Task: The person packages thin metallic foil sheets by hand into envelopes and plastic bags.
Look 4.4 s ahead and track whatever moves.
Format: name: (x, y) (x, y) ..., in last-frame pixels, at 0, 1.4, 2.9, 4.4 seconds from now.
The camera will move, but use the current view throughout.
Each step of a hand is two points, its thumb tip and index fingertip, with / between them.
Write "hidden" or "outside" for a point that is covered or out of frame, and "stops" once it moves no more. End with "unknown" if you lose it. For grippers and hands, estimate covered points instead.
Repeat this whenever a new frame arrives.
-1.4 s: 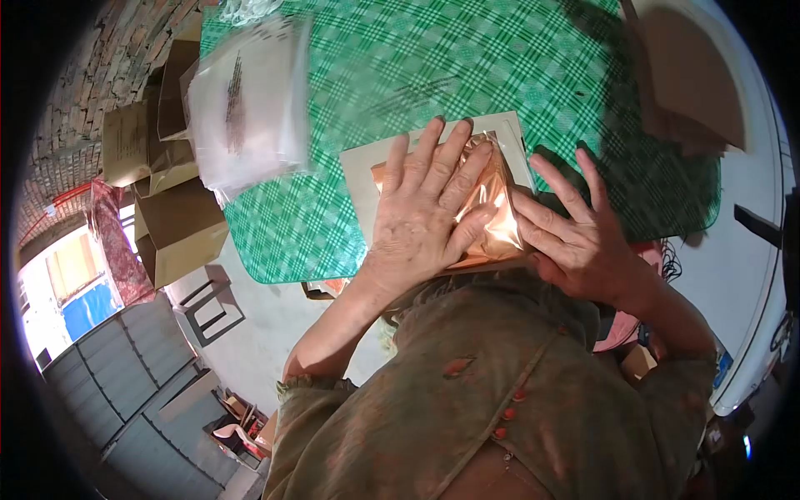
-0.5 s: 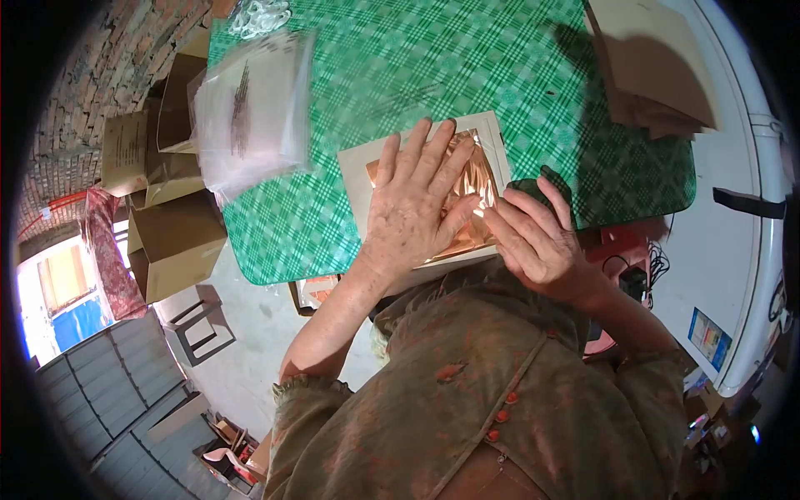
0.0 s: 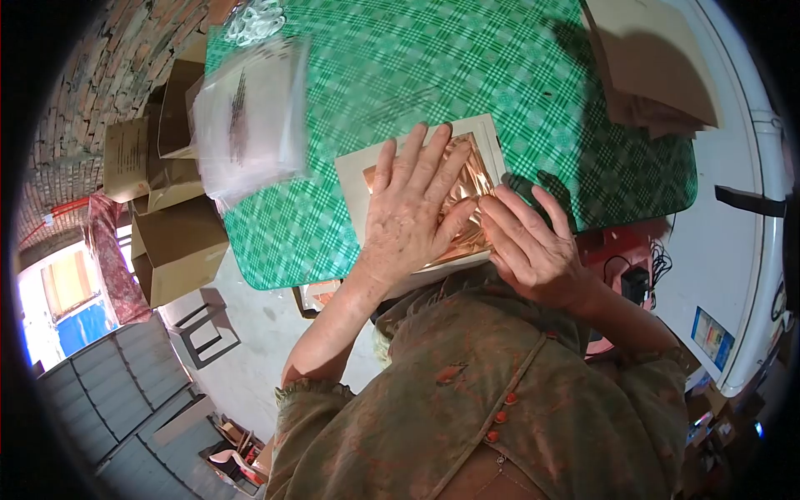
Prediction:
copper foil sheets with backing card in a clear bag: (425, 200) (425, 204) (445, 245) (459, 286)
left hand: (472, 203)/(465, 142) (469, 199)/(464, 142) (482, 251)/(487, 191) (412, 309)/(415, 280)
right hand: (496, 251)/(494, 222) (496, 258)/(497, 221) (533, 279)/(540, 251) (531, 278)/(524, 280)

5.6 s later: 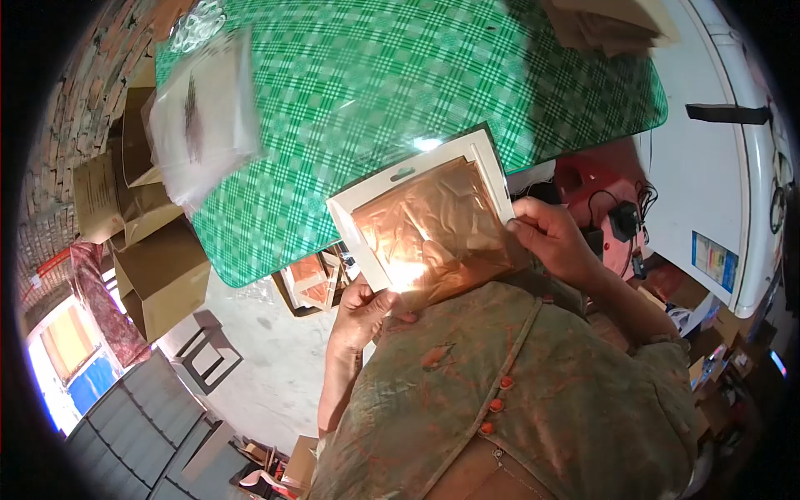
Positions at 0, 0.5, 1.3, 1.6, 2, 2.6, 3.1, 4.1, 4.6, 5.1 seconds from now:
copper foil sheets with backing card in a clear bag: (431, 222) (425, 215) (422, 208) (421, 202) (418, 188) (413, 176) (407, 142) (411, 133) stops
left hand: (391, 294)/(389, 270) (387, 293)/(381, 257) (390, 293)/(379, 244) (388, 286)/(379, 247) (378, 270)/(379, 246) (374, 243)/(366, 226) (417, 179)/(398, 116) (444, 170)/(430, 106) (443, 172)/(425, 103) (443, 173)/(430, 107)
right hand: (508, 226)/(497, 224) (508, 220)/(500, 208) (508, 221)/(496, 212) (504, 221)/(481, 208) (502, 206)/(495, 221) (511, 185)/(507, 178) (512, 181)/(498, 161) (504, 196)/(489, 172) (495, 202)/(485, 157) (466, 217)/(476, 125)

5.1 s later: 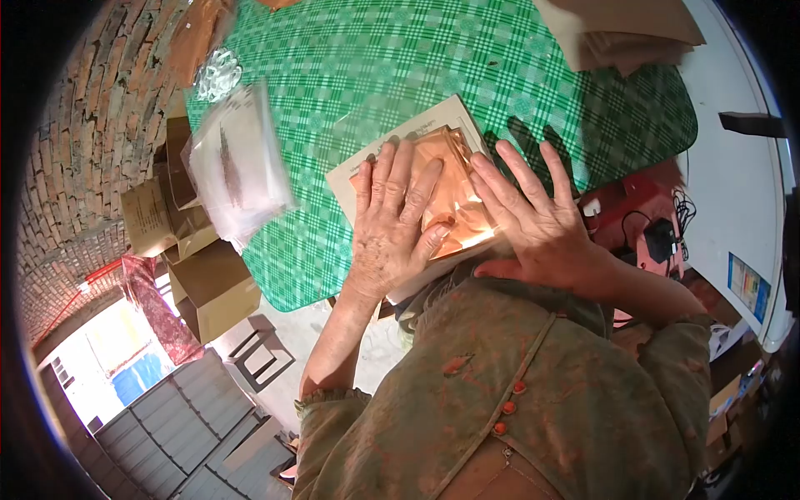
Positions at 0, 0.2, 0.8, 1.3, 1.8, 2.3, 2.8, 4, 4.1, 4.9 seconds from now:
copper foil sheets with backing card in a clear bag: (420, 185) (419, 185) (419, 184) (419, 185) (415, 182) (412, 181) (411, 183) (409, 198) (409, 197) (410, 191)
right hand: (474, 269)/(483, 176) (469, 264)/(477, 164) (470, 258)/(474, 170) (460, 260)/(472, 155) (447, 247)/(464, 138) (444, 242)/(460, 144) (446, 242)/(457, 142) (467, 251)/(461, 161) (468, 250)/(465, 166) (469, 247)/(461, 156)

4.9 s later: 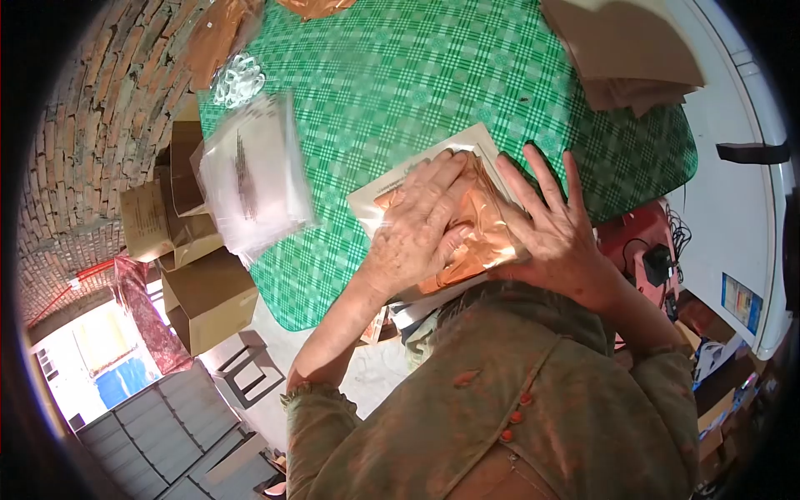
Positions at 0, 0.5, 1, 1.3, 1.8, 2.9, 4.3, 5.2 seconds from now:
right hand: (492, 273)/(491, 186) (475, 274)/(492, 171) (471, 273)/(491, 167) (472, 271)/(486, 168) (465, 265)/(484, 161) (468, 246)/(481, 172) (501, 258)/(488, 243) (514, 256)/(505, 248)

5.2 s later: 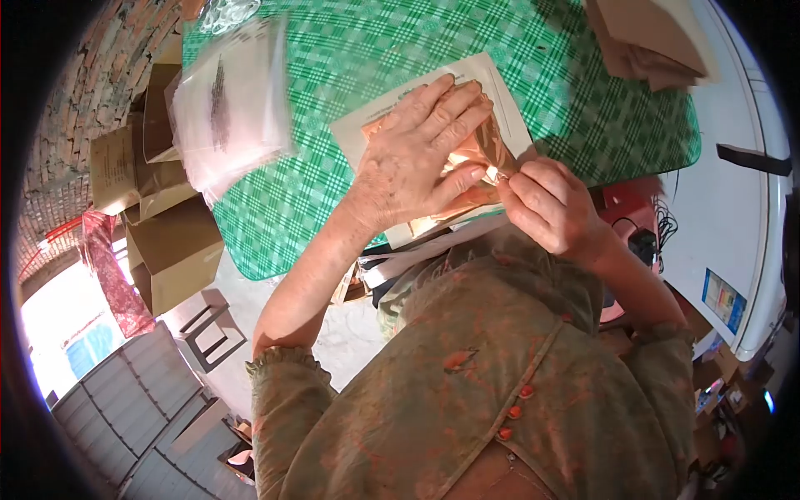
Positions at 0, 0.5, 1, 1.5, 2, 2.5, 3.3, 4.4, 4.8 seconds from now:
copper foil sheets with backing card in a clear bag: (434, 146) (435, 148) (434, 152) (433, 155) (433, 155) (431, 154) (434, 173) (442, 220) (450, 246)
left hand: (489, 175)/(488, 102) (485, 184)/(486, 103) (460, 150)/(483, 101) (457, 151)/(480, 105) (472, 166)/(480, 98) (380, 232)/(364, 200) (392, 264)/(380, 243) (396, 284)/(398, 250) (406, 303)/(412, 274)
right hand: (516, 203)/(510, 192) (482, 250)/(488, 175) (478, 262)/(471, 188) (453, 270)/(428, 213) (512, 225)/(509, 183) (521, 195)/(531, 140) (526, 229)/(537, 185) (528, 242)/(512, 227) (527, 262)/(527, 266)

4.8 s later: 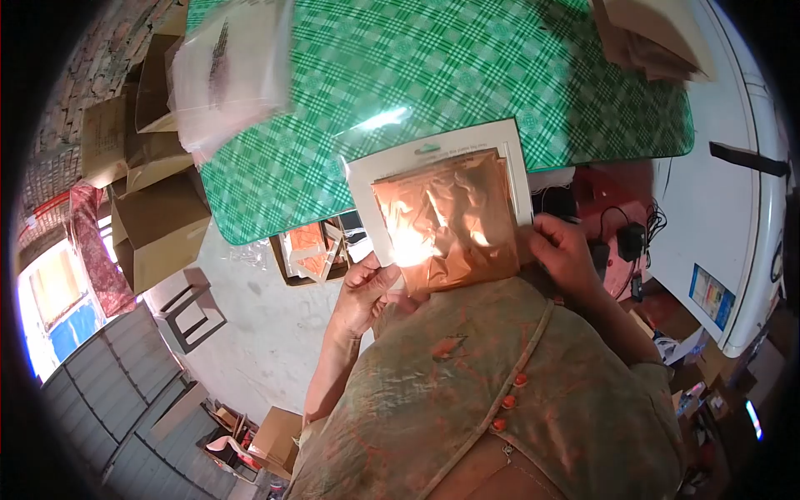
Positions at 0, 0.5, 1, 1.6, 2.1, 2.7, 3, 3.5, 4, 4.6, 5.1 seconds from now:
copper foil sheets with backing card in a clear bag: (441, 215) (435, 207) (430, 177) (424, 135) (415, 100) (401, 79) (400, 78) (403, 75) (403, 77) (409, 84) (424, 76)
left hand: (393, 272)/(400, 244) (397, 289)/(399, 256) (390, 265)/(393, 249) (373, 224)/(396, 234) (357, 188)/(397, 225) (430, 148)/(426, 99) (446, 136)/(445, 84) (446, 138)/(441, 77) (440, 129)/(438, 73) (390, 69)/(371, 25) (426, 89)/(395, 36)
right hand: (519, 233)/(519, 239) (515, 246)/(516, 233) (514, 224)/(498, 216) (506, 188)/(507, 197) (491, 150)/(523, 169) (457, 194)/(453, 155) (457, 189)/(453, 151) (460, 184)/(454, 152) (462, 182)/(456, 152) (477, 151)/(474, 116) (491, 107)/(491, 86)

